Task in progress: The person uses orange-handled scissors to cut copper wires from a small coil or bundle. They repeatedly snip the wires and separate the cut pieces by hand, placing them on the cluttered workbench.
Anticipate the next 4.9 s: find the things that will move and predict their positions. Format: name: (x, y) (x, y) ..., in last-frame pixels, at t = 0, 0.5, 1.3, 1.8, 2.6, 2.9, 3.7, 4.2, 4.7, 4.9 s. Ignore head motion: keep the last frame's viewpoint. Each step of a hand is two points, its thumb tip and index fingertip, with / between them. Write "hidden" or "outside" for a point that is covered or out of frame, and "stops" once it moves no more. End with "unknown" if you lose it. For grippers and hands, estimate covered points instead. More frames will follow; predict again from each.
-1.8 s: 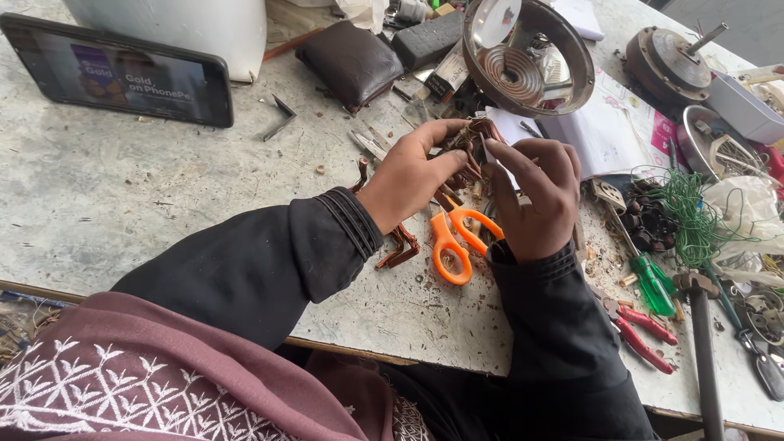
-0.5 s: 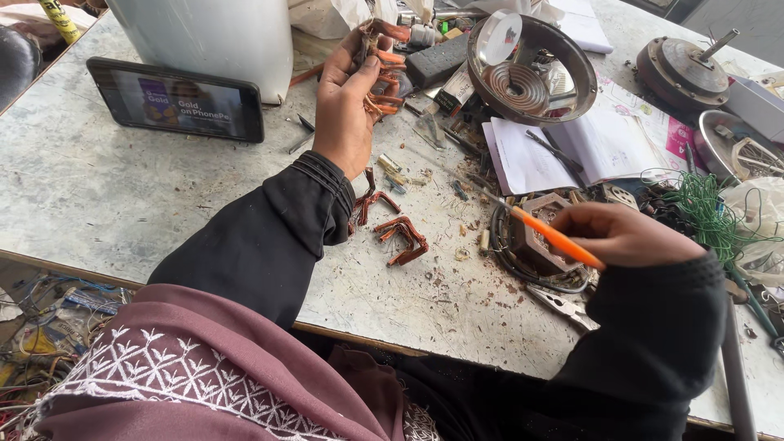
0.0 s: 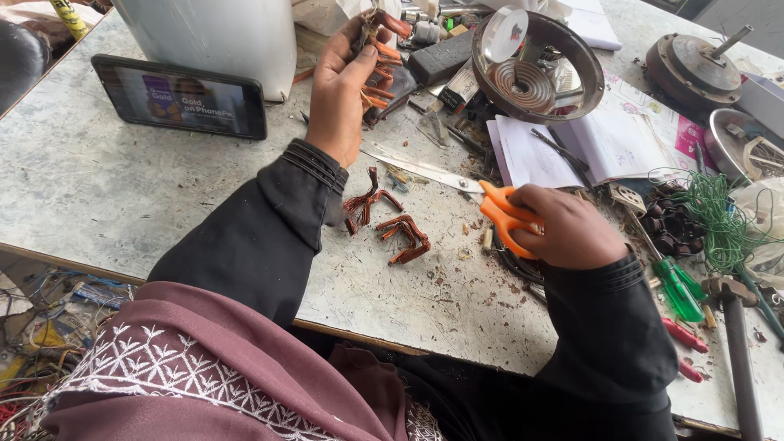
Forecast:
orange-handled scissors: (475, 189) (489, 168) (480, 170) (482, 157) (485, 172) (502, 168) (557, 186) stops
copper wire coil bundle: (380, 58) (374, 58) (403, 72) (410, 68) (404, 43) (394, 53) (479, 166) (477, 166) (477, 155) (466, 162)
left hand: (368, 46)/(375, 16) (365, 46)/(372, 16) (392, 63)/(398, 33) (405, 69)/(418, 53) (391, 54)/(400, 14) (396, 60)/(395, 18) (462, 169)/(487, 149) (464, 171)/(493, 147) (467, 177)/(500, 170) (454, 160)/(480, 146)
right hand: (513, 231)/(516, 202) (526, 224)/(545, 174) (465, 223)/(480, 205) (461, 214)/(498, 195) (488, 221)/(480, 236) (498, 225)/(527, 180) (525, 192)/(535, 168) (517, 187)/(523, 182) (551, 160)/(553, 157) (517, 212)/(519, 209)

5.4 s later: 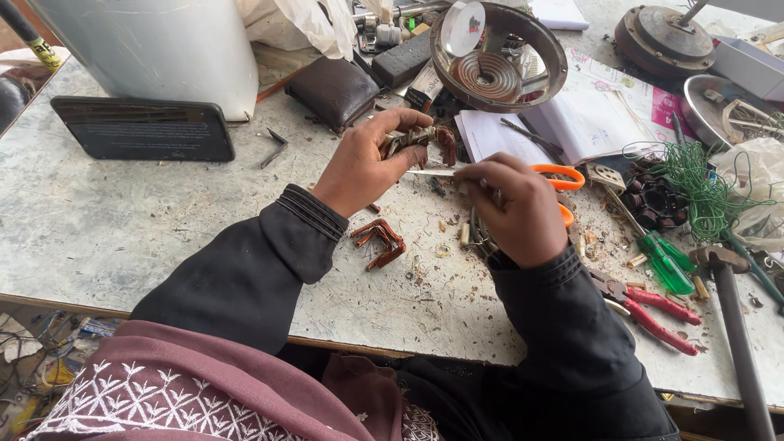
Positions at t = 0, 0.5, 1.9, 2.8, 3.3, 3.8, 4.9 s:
copper wire coil bundle: (419, 141) (409, 124) (371, 92) (329, 90) (322, 88) (326, 88) hidden
left hand: (425, 153)/(428, 123) (415, 133)/(416, 109) (371, 91)/(370, 67) (321, 63)/(328, 64) stops
right hand: (464, 189)/(459, 173) (415, 229)/(405, 212) (481, 201)/(476, 185) (440, 224)/(447, 219) (443, 227)/(447, 220) (423, 249)/(420, 239) (443, 314)/(441, 307)

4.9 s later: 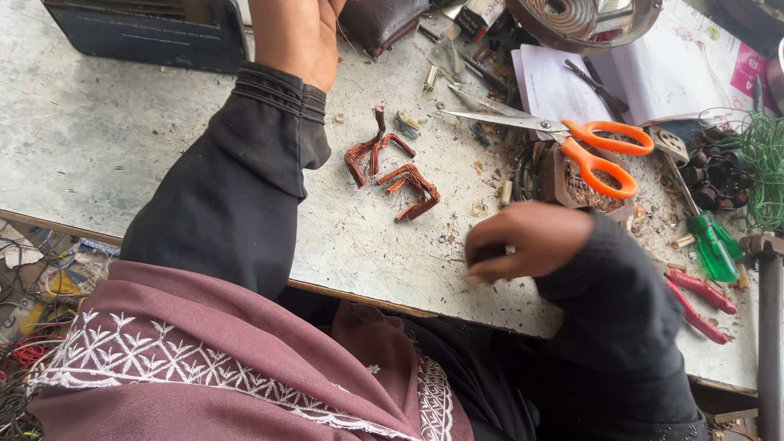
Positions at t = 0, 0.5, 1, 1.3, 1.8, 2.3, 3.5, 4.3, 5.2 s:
copper wire coil bundle: hidden hidden outside outside outside (366, 1) (494, 136) (511, 122) (508, 118)
right hand: (475, 277)/(472, 268) (540, 172)/(532, 171) (508, 220)/(509, 214) (478, 204)/(478, 194) (512, 220)/(511, 214) (500, 213)/(492, 207) (515, 135)/(505, 109) (530, 121)/(523, 92) (525, 121)/(521, 88)

